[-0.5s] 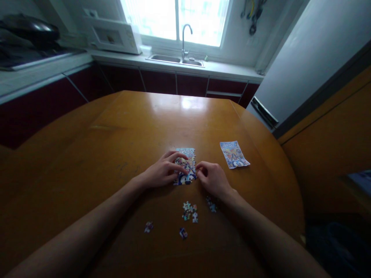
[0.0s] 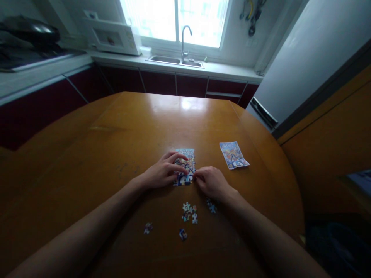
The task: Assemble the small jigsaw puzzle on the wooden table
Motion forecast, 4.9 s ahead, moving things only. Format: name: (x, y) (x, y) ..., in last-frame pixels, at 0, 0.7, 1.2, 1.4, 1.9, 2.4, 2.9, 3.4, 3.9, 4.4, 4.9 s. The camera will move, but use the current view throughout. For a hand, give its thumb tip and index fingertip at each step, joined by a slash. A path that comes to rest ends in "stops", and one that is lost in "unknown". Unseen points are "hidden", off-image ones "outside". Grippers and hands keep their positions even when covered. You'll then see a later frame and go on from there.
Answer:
white and navy jigsaw piece: (225, 184) (225, 184) (225, 184) (225, 184) (225, 184) (225, 184) (219, 178) (195, 179) (191, 181) stops
left hand: (178, 174)/(189, 175) (179, 167)/(190, 166) (177, 164)/(187, 161) (177, 164)/(186, 162) (177, 164)/(186, 162) (177, 165)/(186, 162) (179, 165)/(186, 163) (180, 170)/(187, 177) (184, 180)/(190, 186) stops
right hand: (198, 178)/(192, 182) (205, 166)/(198, 168) (210, 163)/(204, 165) (213, 162)/(206, 162) (219, 159)/(215, 158) (227, 185)/(226, 186) (220, 179)/(220, 181) (197, 181)/(191, 182) (195, 182)/(191, 184) (195, 184)/(192, 186) (196, 185)/(191, 188)

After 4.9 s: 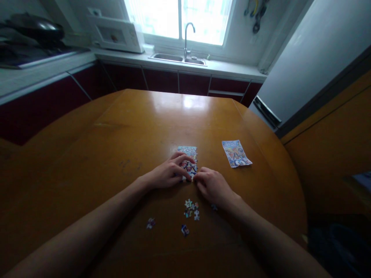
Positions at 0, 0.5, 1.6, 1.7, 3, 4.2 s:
white and navy jigsaw piece: (193, 179) (194, 178) (199, 184) stops
light turquoise jigsaw piece: (214, 207) (214, 207) (214, 207) (214, 207) (211, 206) (196, 153)
left hand: (185, 176)/(193, 182) (185, 175)/(192, 180) (188, 168)/(191, 155) (189, 169)/(191, 155) (189, 172)/(195, 158) (187, 173)/(195, 158)
right hand: (198, 182)/(193, 185) (200, 179)/(193, 183) (217, 163)/(211, 163) (215, 170)/(210, 170) (218, 210)/(216, 212) (200, 150)/(197, 150)

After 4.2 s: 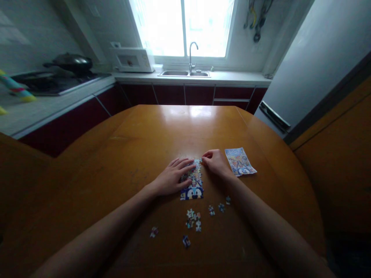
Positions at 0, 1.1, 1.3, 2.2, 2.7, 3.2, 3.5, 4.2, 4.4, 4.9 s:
pale blue-green jigsaw piece: (228, 201) (228, 201) (228, 201) (228, 201) (220, 194) (202, 164) stops
right hand: (203, 159)/(201, 159) (202, 160)/(200, 161) (202, 160)/(200, 161) (232, 202)/(226, 199) (221, 196)/(219, 194) (203, 161)/(201, 162) (203, 162)/(201, 164) (203, 164)/(201, 167) stops

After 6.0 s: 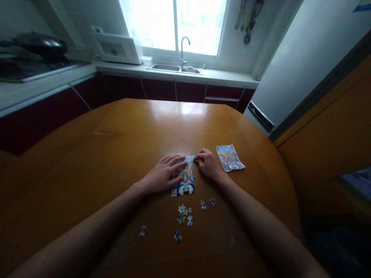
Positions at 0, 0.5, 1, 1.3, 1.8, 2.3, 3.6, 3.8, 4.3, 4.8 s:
right hand: (198, 158)/(193, 162) (197, 159)/(193, 161) (202, 156)/(196, 157) (198, 159)/(193, 161) (195, 162)/(192, 164) (194, 166)/(191, 167) (202, 156)/(196, 158) (203, 157)/(197, 158) (201, 159)/(198, 160) (197, 160)/(192, 161)

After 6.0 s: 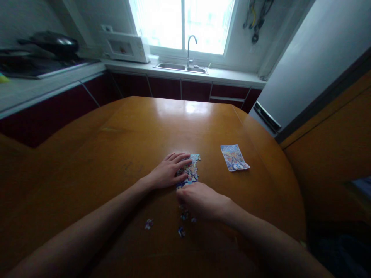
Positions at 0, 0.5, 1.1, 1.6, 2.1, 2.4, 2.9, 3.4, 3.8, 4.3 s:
pale green and white jigsaw piece: (182, 203) (203, 156) (198, 160) stops
left hand: (187, 175)/(194, 162) (188, 175)/(194, 161) (188, 175)/(194, 161) (188, 175)/(194, 162) (188, 173)/(193, 160) (187, 172)/(192, 160) (181, 158)/(184, 155) stops
right hand: (186, 203)/(183, 206) (203, 154)/(203, 151) (199, 159)/(197, 159) (208, 155)/(201, 157) (206, 156)/(199, 158) (209, 153)/(202, 155) (209, 154)/(202, 156) (207, 155)/(202, 157) (208, 154)/(202, 155) (207, 181)/(204, 183)

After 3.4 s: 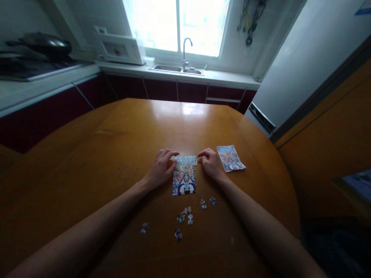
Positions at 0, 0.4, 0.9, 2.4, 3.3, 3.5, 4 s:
blue and white patterned jigsaw piece: (203, 204) (203, 204) (203, 204) (194, 166) stops
left hand: (176, 161)/(179, 156) (176, 161)/(180, 157) (176, 162)/(180, 157) (185, 180)/(193, 170) stops
right hand: (204, 156)/(198, 158) (204, 156)/(198, 157) (203, 183)/(201, 184) (197, 165)/(193, 167) (208, 165)/(204, 165) (211, 186)/(209, 185) (217, 206)/(213, 203)

